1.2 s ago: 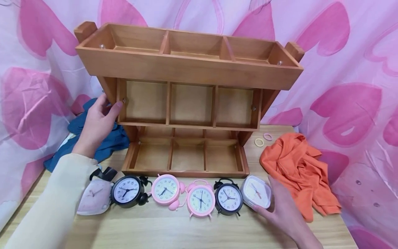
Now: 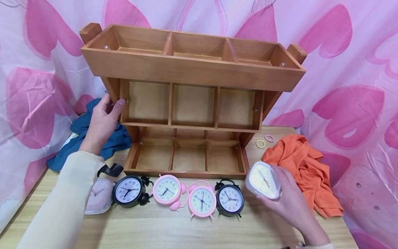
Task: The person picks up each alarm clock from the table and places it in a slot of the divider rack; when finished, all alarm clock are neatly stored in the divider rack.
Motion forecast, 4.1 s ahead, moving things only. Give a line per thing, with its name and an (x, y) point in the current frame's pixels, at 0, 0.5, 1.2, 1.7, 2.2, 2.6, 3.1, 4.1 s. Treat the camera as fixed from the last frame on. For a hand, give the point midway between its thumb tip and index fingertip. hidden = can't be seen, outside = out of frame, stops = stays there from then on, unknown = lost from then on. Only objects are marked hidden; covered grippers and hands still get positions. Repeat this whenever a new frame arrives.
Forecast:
white square alarm clock: (263, 181) (239, 159) (228, 159) stops
right hand: (265, 183) (241, 161) (229, 160) (228, 163) (231, 158) (250, 159) (244, 190) (230, 202)

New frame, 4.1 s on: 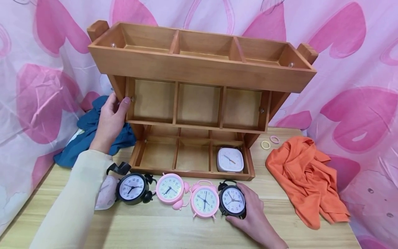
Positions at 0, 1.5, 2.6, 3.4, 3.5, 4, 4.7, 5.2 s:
black twin-bell alarm clock: (233, 200) (216, 162) (190, 156) (192, 157) (193, 157) (197, 156) stops
right hand: (233, 203) (215, 164) (187, 158) (193, 156) (196, 157) (207, 175) (207, 198) (206, 203)

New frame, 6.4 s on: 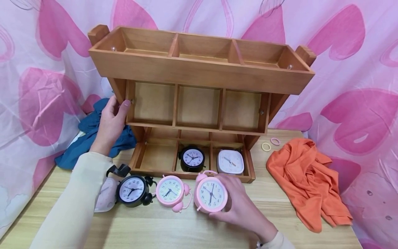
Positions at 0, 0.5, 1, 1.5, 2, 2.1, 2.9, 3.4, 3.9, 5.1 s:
pink twin-bell alarm clock: (211, 194) (202, 166) (171, 151) (159, 157) stops
pink twin-bell alarm clock: (170, 191) (170, 191) (170, 191) (170, 191) (170, 191) (170, 191) (170, 191) (170, 191) (170, 191) (206, 169)
right hand: (211, 198) (200, 170) (169, 155) (157, 155) (157, 156) (159, 154) (177, 184) (170, 199) (167, 198) (205, 176)

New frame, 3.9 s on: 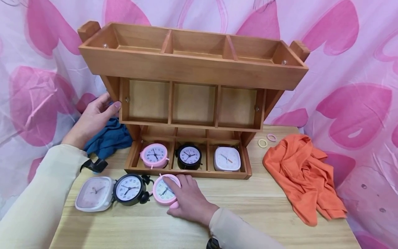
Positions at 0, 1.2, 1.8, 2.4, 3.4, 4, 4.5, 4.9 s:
pink twin-bell alarm clock: (167, 189) (202, 167) (239, 112) (236, 106) (236, 112) stops
right hand: (164, 196) (200, 174) (238, 118) (235, 113) (245, 118) (222, 138) (182, 167) (160, 181)

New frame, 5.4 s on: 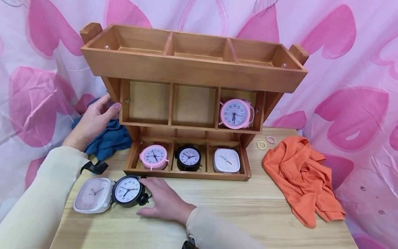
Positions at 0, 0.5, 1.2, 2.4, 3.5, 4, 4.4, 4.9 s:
black twin-bell alarm clock: (128, 191) (128, 191) (128, 194) (166, 158) (189, 103) (189, 108) stops
right hand: (136, 196) (130, 194) (130, 196) (166, 160) (192, 102) (193, 105) (200, 110) (166, 143)

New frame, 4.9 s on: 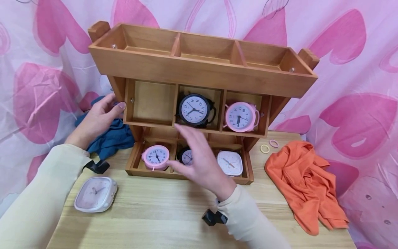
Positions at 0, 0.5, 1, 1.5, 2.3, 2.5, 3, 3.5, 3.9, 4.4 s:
white square alarm clock: (95, 194) (95, 194) (95, 194) (95, 194) (97, 196) (102, 195) (123, 190) (146, 168) (152, 135) (146, 105)
right hand: (170, 145) (140, 175) (116, 188) (99, 196) (100, 196) (106, 196) (127, 192) (150, 173) (159, 141) (151, 106)

